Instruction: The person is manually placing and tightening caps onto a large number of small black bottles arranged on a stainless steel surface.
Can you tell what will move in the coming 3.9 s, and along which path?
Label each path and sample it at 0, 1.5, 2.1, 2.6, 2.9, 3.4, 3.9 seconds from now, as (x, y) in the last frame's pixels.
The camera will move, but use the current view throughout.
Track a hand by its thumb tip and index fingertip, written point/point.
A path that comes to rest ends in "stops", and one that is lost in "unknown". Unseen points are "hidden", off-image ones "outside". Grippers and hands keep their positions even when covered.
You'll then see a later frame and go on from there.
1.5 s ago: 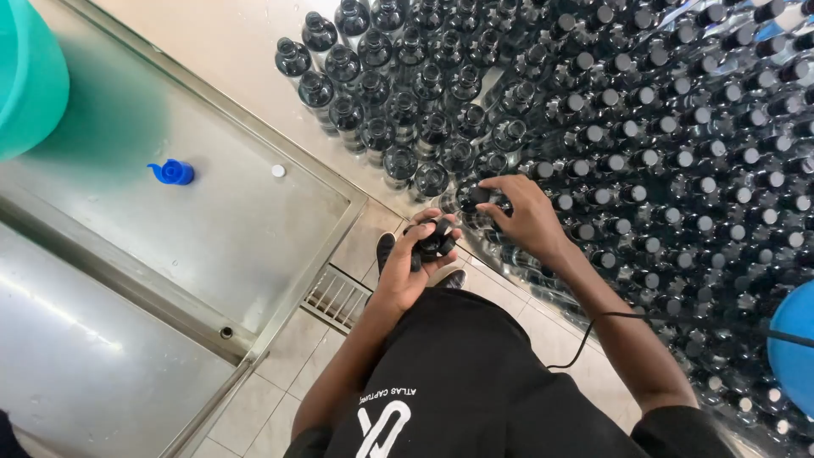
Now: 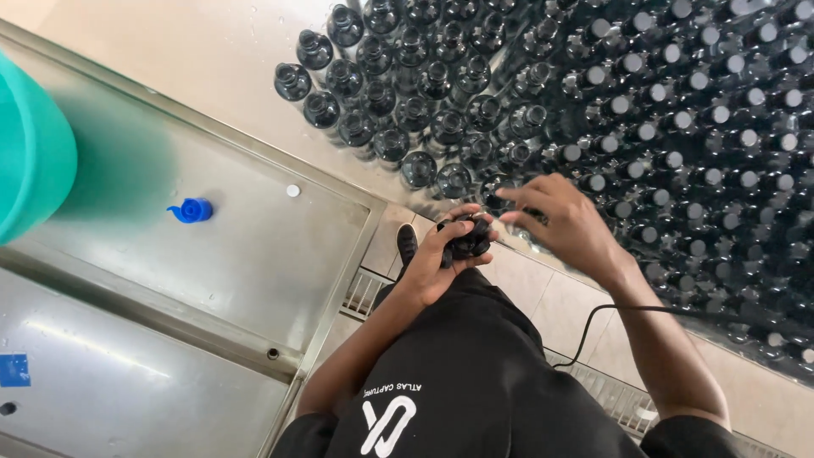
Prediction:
handful of black caps: (468, 238) (484, 237) (434, 210) (446, 201) (476, 204) (501, 212) (497, 210)
black bottle cap: hidden hidden hidden hidden hidden (519, 211) (555, 120)
left hand: (469, 224)/(476, 209) (480, 228)/(480, 204) (436, 191)/(448, 173) (446, 184)/(460, 167) (478, 186)/(491, 168) (502, 182)/(513, 178) (496, 182)/(508, 179)
right hand: (502, 223)/(501, 194) (526, 164)/(520, 141) (512, 145)/(508, 141) (512, 153)/(504, 148) (518, 152)/(511, 146) (505, 225)/(510, 198) (561, 108)/(549, 106)

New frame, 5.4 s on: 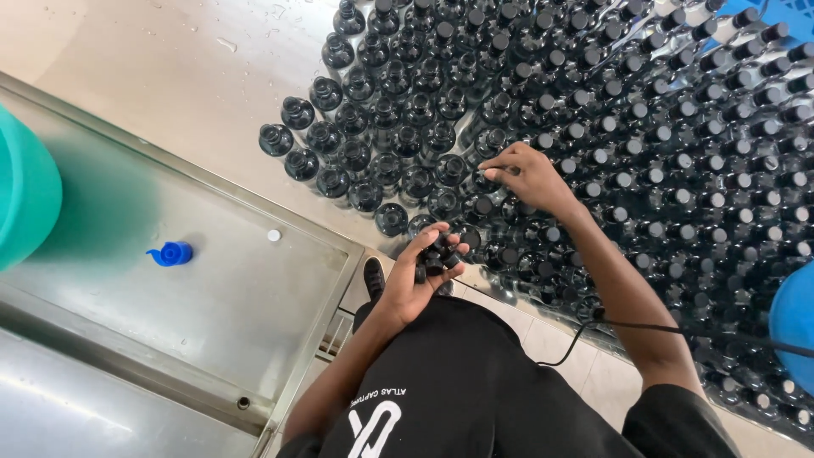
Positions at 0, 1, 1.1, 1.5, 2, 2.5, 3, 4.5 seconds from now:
black bottle cap: hidden hidden hidden hidden hidden (499, 207) (500, 133) (498, 138)
left hand: (432, 235)/(445, 228) (432, 231)/(443, 224) (434, 232)/(445, 224) (429, 237)/(441, 229) (443, 231)/(455, 220) (449, 235)/(457, 224) (430, 238)/(436, 225) (451, 239)/(466, 233)
right hand: (486, 171)/(484, 166) (489, 163)/(484, 163) (487, 164)/(480, 162) (487, 162)/(481, 160) (468, 255)/(460, 237) (500, 220)/(493, 191) (497, 144)/(492, 116) (465, 215)/(462, 200)

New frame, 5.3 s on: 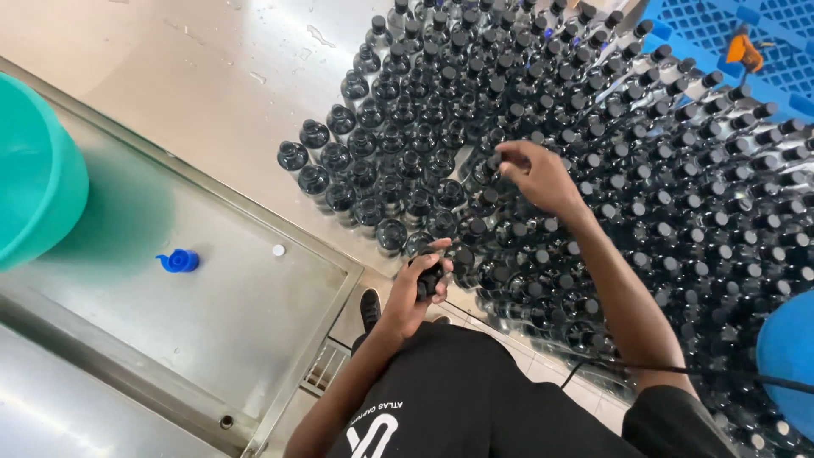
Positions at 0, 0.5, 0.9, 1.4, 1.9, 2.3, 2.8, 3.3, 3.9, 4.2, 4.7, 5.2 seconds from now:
handful of black caps: (429, 277) (407, 275) (412, 270) (416, 269) (426, 274) (420, 282) (376, 289) (378, 284) (383, 276) (394, 275) (426, 284) (379, 288)
black bottle cap: (497, 160) (499, 129) (494, 131) (494, 130) (494, 131) (494, 131) hidden hidden hidden hidden hidden hidden
black bottle cap: hidden hidden hidden hidden hidden (444, 217) (469, 95) (470, 99) (467, 104) (468, 96) hidden hidden
left hand: (435, 257)/(449, 243) (405, 251)/(425, 237) (413, 247)/(432, 234) (416, 246)/(436, 233) (429, 249)/(452, 252) (426, 251)/(450, 246) (369, 258)/(387, 265) (373, 254)/(390, 261) (371, 239)/(395, 252) (371, 230)/(409, 254) (407, 230)/(452, 275) (362, 251)/(388, 262)
right hand: (499, 168)/(498, 149) (489, 134)/(498, 125) (492, 127)/(489, 128) (491, 131)/(488, 128) (434, 251)/(427, 228) (441, 230)/(432, 212) (459, 101)/(467, 87) (463, 90)/(464, 96) (466, 93)/(464, 95) (462, 101)/(483, 70) (424, 262)/(416, 249) (459, 145)/(460, 123)

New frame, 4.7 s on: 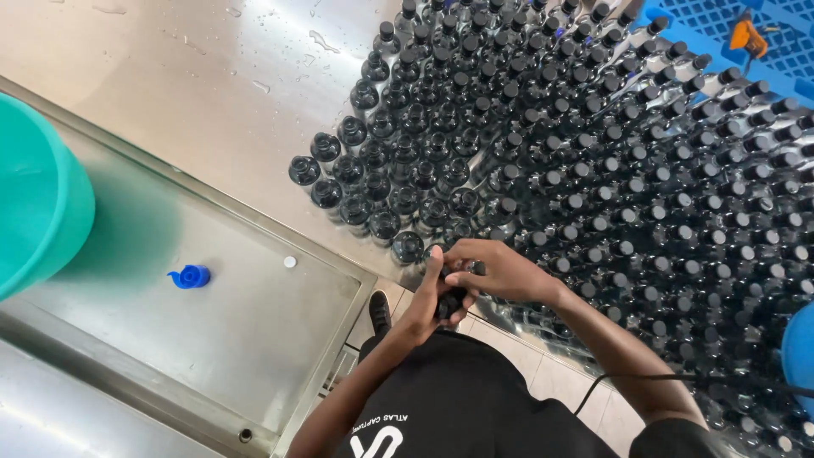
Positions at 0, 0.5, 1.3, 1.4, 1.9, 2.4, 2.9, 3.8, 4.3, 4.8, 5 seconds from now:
handful of black caps: (450, 300) (399, 303) (376, 298) (378, 299) (403, 289) (441, 293) (420, 282) (403, 277) (416, 272) (455, 283) (461, 299)
left hand: (429, 247)/(476, 290) (380, 266)/(407, 276) (353, 268)/(376, 272) (356, 270)/(379, 274) (384, 254)/(406, 267) (423, 250)/(443, 259) (420, 267)/(424, 259) (397, 256)/(410, 257) (410, 244)/(419, 257) (467, 258)/(458, 270) (480, 270)/(470, 279)
right hand: (449, 280)/(439, 266) (474, 153)/(475, 131) (461, 140)/(459, 133) (462, 137)/(461, 132) (464, 140)/(469, 120) (442, 310)/(432, 283) (460, 176)/(463, 154) (451, 158)/(446, 157) (449, 159)/(445, 157) (469, 289)/(455, 250) (470, 293)/(466, 274)

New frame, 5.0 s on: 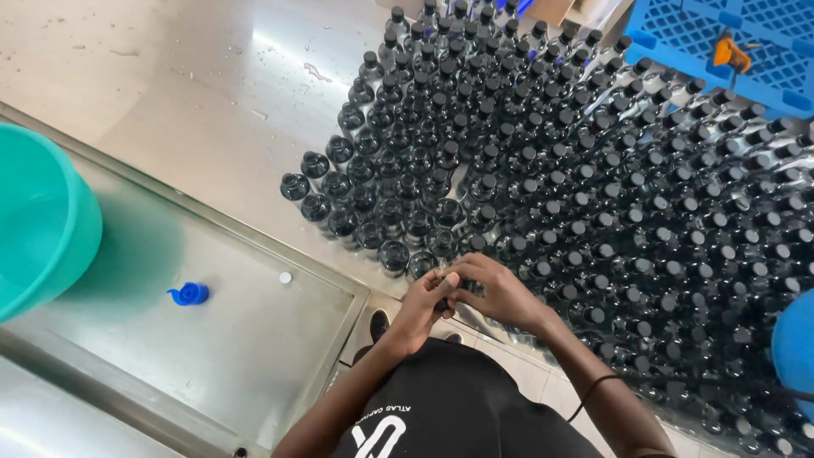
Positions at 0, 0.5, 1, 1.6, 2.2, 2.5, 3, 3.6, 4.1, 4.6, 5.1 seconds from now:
handful of black caps: (441, 303) (397, 304) (357, 309) (375, 292) (416, 296) (427, 314) hidden hidden hidden hidden hidden
black bottle cap: hidden (460, 220) (452, 204) stops
black bottle cap: hidden hidden hidden hidden (423, 283) (438, 295) (450, 240) (448, 238) (449, 237) (458, 241) (458, 241)
black bottle cap: hidden hidden hidden hidden hidden hidden (400, 315) (401, 310) (405, 305) (415, 304) (426, 303)
left hand: (457, 274)/(449, 283) (399, 286)/(400, 276) (353, 292)/(352, 287) (370, 273)/(379, 272) (405, 265)/(441, 273) (426, 284)/(449, 303) (404, 304)/(412, 280) (406, 300)/(415, 282) (407, 313)/(416, 284) (430, 321)/(409, 269) (419, 319)/(418, 280)
right hand: (450, 296)/(446, 278) (454, 232)/(457, 211) (444, 209)/(447, 198) (445, 206)/(444, 204) (430, 280)/(428, 252) (429, 307)/(429, 288) (439, 248)/(442, 230) (435, 237)/(435, 231) (438, 241)/(439, 235) (431, 338)/(418, 314) (425, 307)/(418, 297)

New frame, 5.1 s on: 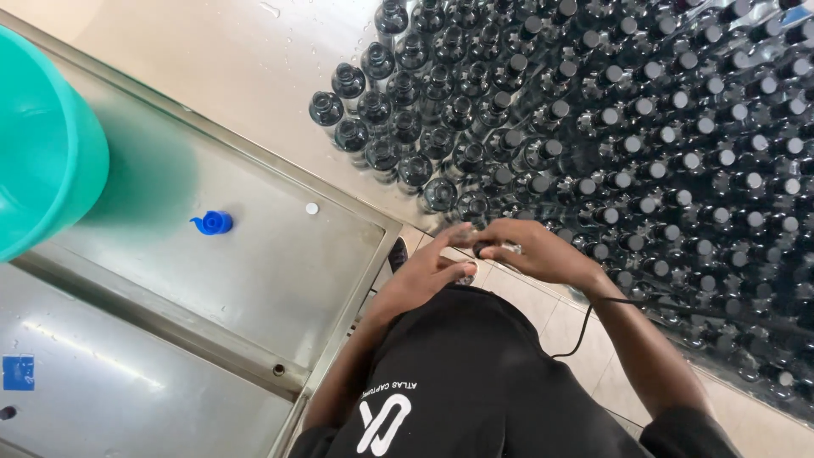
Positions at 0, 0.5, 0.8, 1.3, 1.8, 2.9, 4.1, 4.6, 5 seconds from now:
black bottle cap: (481, 249) (467, 204) (470, 204) (472, 207) (474, 200) hidden hidden hidden hidden
left hand: (475, 268)/(471, 223) (325, 257)/(304, 248) (350, 254)/(333, 238) (415, 257)/(410, 230) (434, 264)/(438, 243) (468, 260)/(465, 260) outside (764, 238)/outside (755, 232)/outside
right hand: (481, 255)/(471, 243) (479, 199)/(469, 193) (475, 200)/(471, 195) (470, 205)/(466, 201) (473, 200)/(463, 201) (620, 234)/(615, 218) outside outside (806, 255)/outside

